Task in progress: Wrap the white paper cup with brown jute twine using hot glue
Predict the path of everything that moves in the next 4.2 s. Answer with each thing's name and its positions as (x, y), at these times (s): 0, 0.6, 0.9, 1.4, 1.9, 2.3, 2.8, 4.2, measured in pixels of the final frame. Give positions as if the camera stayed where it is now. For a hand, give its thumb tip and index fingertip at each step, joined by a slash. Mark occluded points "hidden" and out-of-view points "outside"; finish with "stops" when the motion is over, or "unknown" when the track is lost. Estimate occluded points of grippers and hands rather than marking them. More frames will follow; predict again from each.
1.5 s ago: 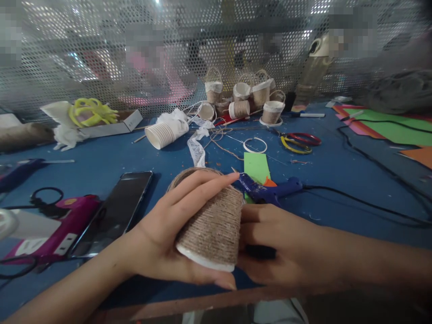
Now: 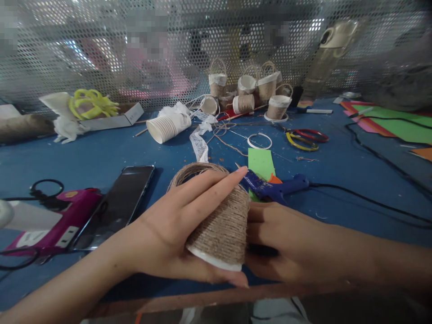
left hand: (237, 276)/(248, 173) (239, 289)/(247, 169) (240, 290)/(247, 166) (236, 282)/(244, 169) (239, 282)/(251, 185) (241, 277)/(255, 189) (239, 279)/(252, 191) (239, 287)/(258, 194)

